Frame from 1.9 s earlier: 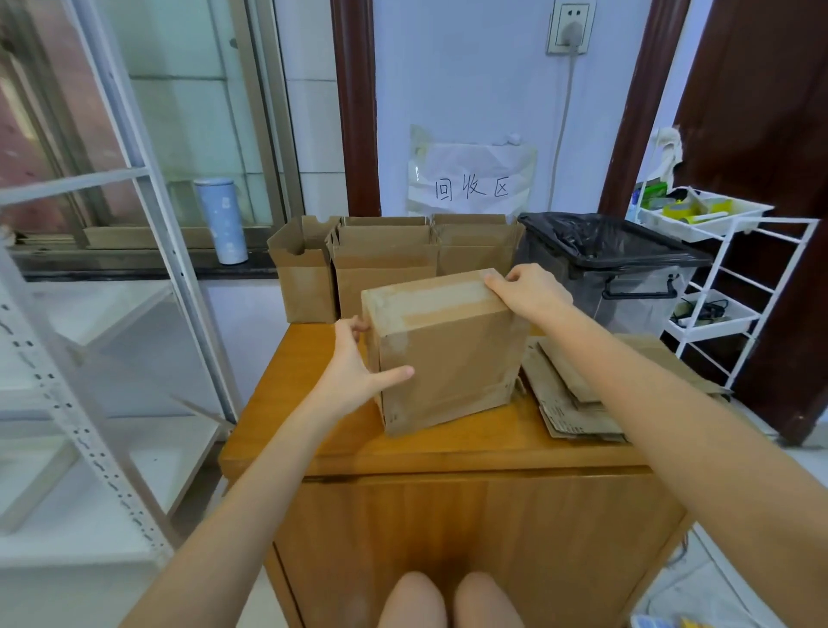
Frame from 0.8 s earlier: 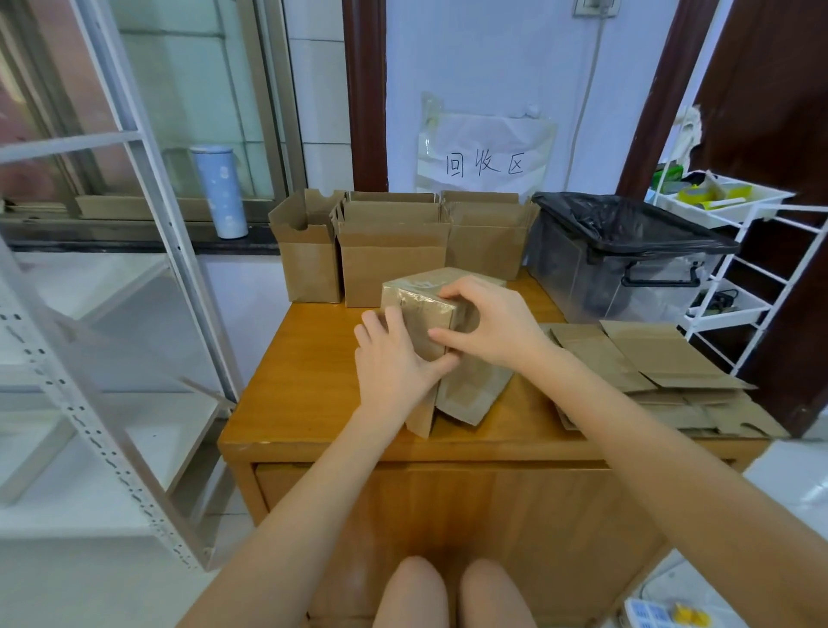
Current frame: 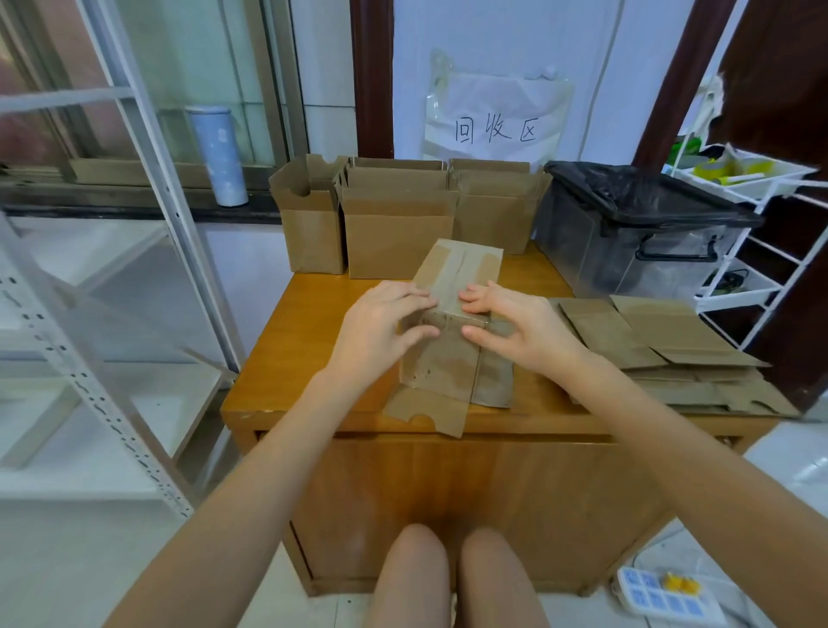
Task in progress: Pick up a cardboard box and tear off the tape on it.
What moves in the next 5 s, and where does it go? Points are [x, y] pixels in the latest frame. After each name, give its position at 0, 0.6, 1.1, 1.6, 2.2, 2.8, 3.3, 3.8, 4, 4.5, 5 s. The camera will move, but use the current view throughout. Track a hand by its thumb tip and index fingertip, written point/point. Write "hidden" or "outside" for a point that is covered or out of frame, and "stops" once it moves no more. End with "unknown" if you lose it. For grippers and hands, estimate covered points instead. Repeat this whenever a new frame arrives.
left hand: [433, 332]/[428, 299] [438, 325]/[436, 302] [457, 330]/[435, 301] [453, 326]/[436, 311] [457, 331]/[442, 315] [450, 308]/[434, 310] [415, 293]/[427, 282] [421, 314]/[419, 293] [424, 301]/[423, 293] [418, 312]/[418, 301] [429, 336]/[408, 293]
right hand: [464, 329]/[462, 309] [462, 326]/[461, 311] [461, 317]/[465, 310] [457, 326]/[458, 316] [465, 332]/[476, 324] [458, 306]/[473, 309] [444, 305]/[464, 312] [444, 293]/[462, 305] stops

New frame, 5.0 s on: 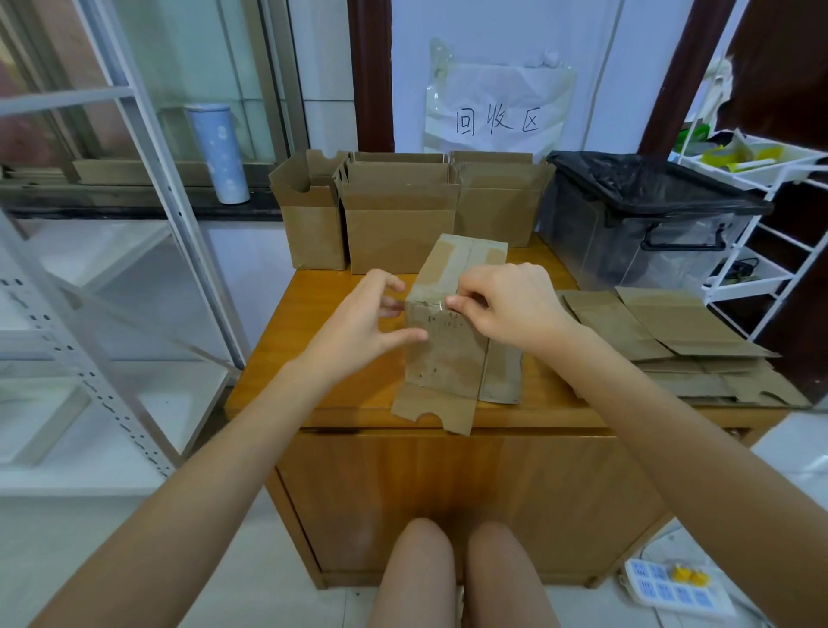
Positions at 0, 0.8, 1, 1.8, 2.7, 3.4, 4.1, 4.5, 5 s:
strip of clear packing tape: [454, 269] [452, 270] [452, 270] [451, 273] [465, 275] stops
left hand: [431, 331]/[409, 288] [399, 306]/[409, 288] [379, 278]/[385, 270] [426, 304]/[454, 290] [466, 281]/[477, 279] [450, 286]/[462, 287] [449, 283]/[447, 281] [460, 275]/[449, 283] [471, 265]/[461, 277]
right hand: [445, 291]/[467, 303] [443, 294]/[463, 302] [442, 293]/[462, 301] [465, 288]/[475, 305] [505, 335]/[508, 295] [493, 321]/[499, 301] [497, 301]/[505, 317] [477, 316]/[500, 319] [476, 307]/[497, 326]

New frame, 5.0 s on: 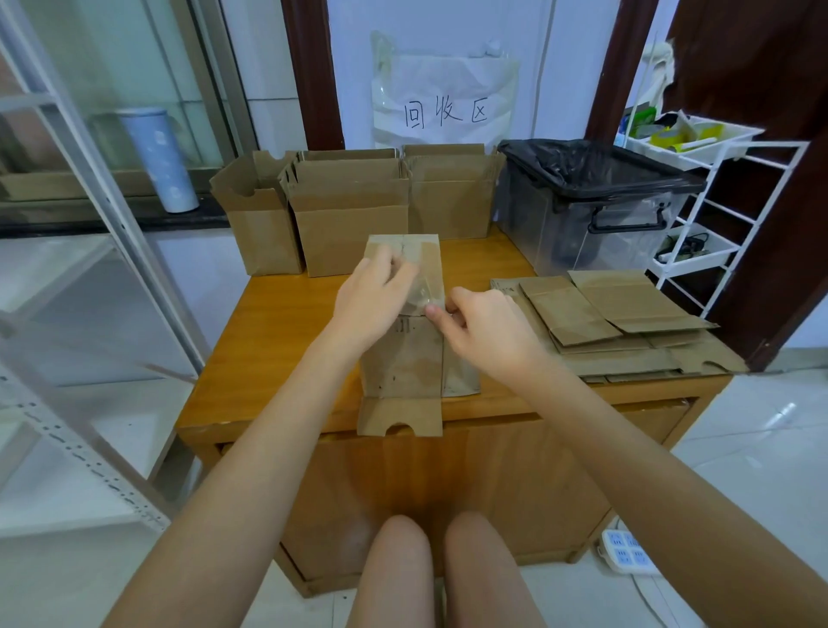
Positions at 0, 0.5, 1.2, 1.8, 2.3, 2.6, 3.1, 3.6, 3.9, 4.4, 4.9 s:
strip of clear packing tape: [415, 274] [412, 277] [418, 279] [419, 282] [420, 282] [420, 280] [423, 283] [426, 280] [424, 274] [407, 264] [401, 260]
left hand: [416, 260]/[409, 272] [407, 275]/[424, 268] [417, 272]/[423, 268] [416, 273]/[422, 268] [414, 273]/[421, 267] [413, 272]/[418, 271] [409, 273]/[416, 276] [407, 269]/[412, 274] [401, 262]/[403, 269] [392, 251]/[398, 255] [387, 238]/[400, 257]
right hand: [423, 302]/[447, 319] [442, 301]/[449, 307] [436, 324]/[449, 314] [431, 336]/[446, 312] [440, 331]/[446, 312] [438, 330]/[451, 332] [460, 316]/[457, 321] [468, 269]/[465, 272] [466, 249]/[462, 259] [412, 225]/[422, 251] [396, 275]/[423, 254]

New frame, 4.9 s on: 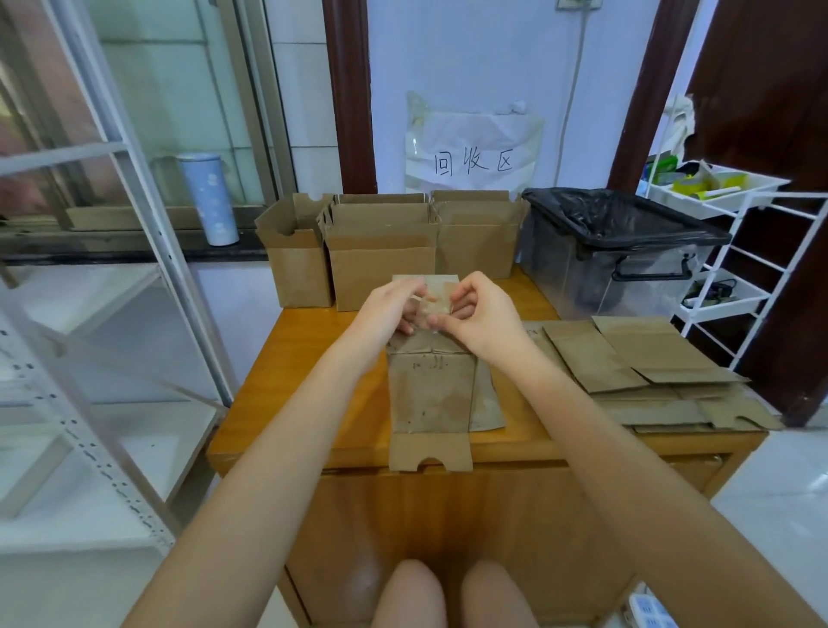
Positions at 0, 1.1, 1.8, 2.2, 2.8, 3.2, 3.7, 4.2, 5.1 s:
strip of clear packing tape: [431, 303] [426, 304] [427, 304] [429, 302] [426, 301] [429, 299] [429, 299] [429, 303] [458, 316]
left hand: [419, 282]/[430, 299] [430, 296]/[439, 291] [420, 310]/[429, 293] [417, 311]/[423, 306] [407, 289]/[425, 292] [430, 304]/[429, 297] [425, 321]/[424, 296] [447, 332]/[410, 298] [412, 313]/[416, 307]
right hand: [426, 317]/[452, 299] [428, 285]/[423, 297] [424, 314]/[428, 304] [442, 293]/[430, 297] [418, 314]/[426, 305] [425, 310]/[430, 307] [416, 308]/[422, 307] [425, 302]/[444, 300] [441, 302]/[446, 317]

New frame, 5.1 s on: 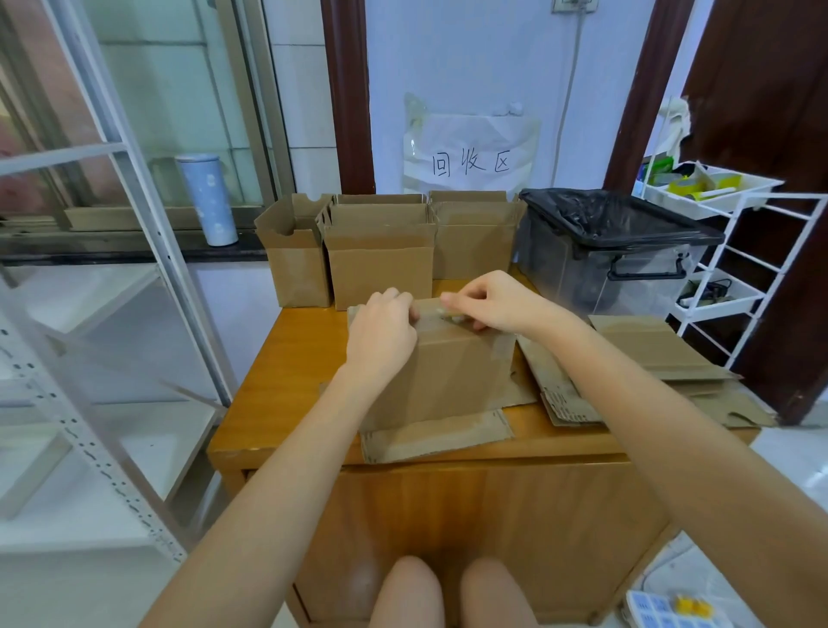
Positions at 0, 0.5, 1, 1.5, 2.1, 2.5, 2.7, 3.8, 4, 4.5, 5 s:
brown cardboard box: [433, 369] [432, 369] [429, 364] [429, 366] [432, 366] [400, 372] [399, 372] [411, 376] stops
strip of clear packing tape: [455, 315] [456, 309] [494, 300] [471, 311] [476, 311] [459, 323] [455, 327] [457, 339] [457, 340] [456, 339] [470, 321]
left hand: [410, 311]/[414, 306] [436, 309]/[428, 294] [429, 310]/[423, 299] [431, 312]/[424, 299] [431, 313]/[428, 301] [406, 316]/[415, 309] [408, 316]/[429, 311] [432, 325]/[456, 321] [434, 325]/[456, 323] [434, 324]/[457, 321] [440, 307]/[451, 305]
right hand: [439, 301]/[444, 315] [432, 303]/[455, 315] [475, 300]/[499, 290] [460, 292]/[460, 294] [469, 304]/[475, 290] [488, 311]/[462, 299] [466, 323]/[450, 318] [483, 322]/[462, 324] [488, 324]/[467, 324] [479, 322]/[465, 324] [446, 382]/[492, 351]

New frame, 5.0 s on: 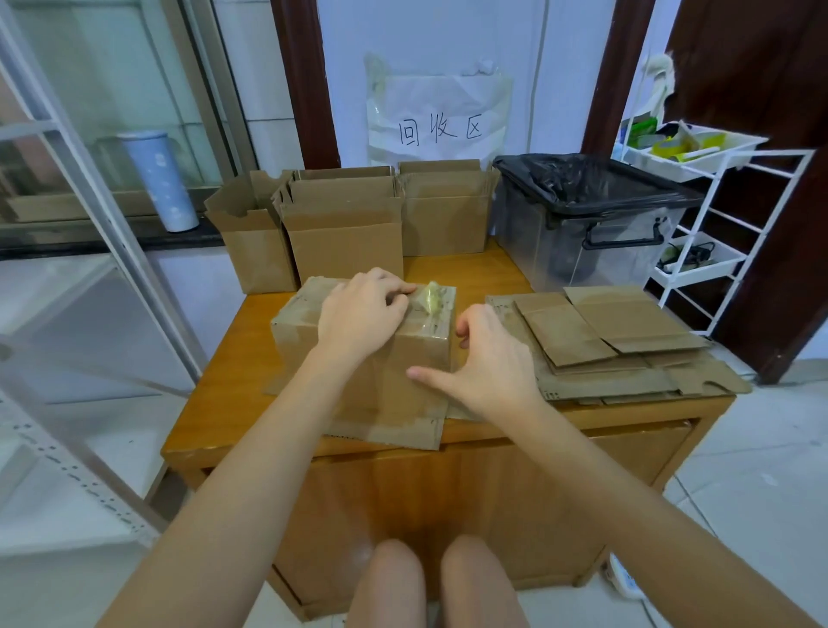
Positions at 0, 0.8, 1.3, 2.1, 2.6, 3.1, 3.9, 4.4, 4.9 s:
strip of clear packing tape: [432, 300] [428, 294] [423, 292] [423, 292] [423, 291] [422, 292] [422, 292] [431, 283] [424, 290]
left hand: [401, 287]/[415, 284] [393, 285]/[401, 279] [392, 283]/[391, 277] stops
right hand: [407, 367]/[456, 332] [404, 350]/[448, 326] [425, 334]/[447, 324] [424, 332]/[431, 314] [423, 354]/[434, 302] [437, 345]/[444, 310] [433, 328]/[434, 312] [469, 279]/[464, 287] [441, 263]/[419, 245]

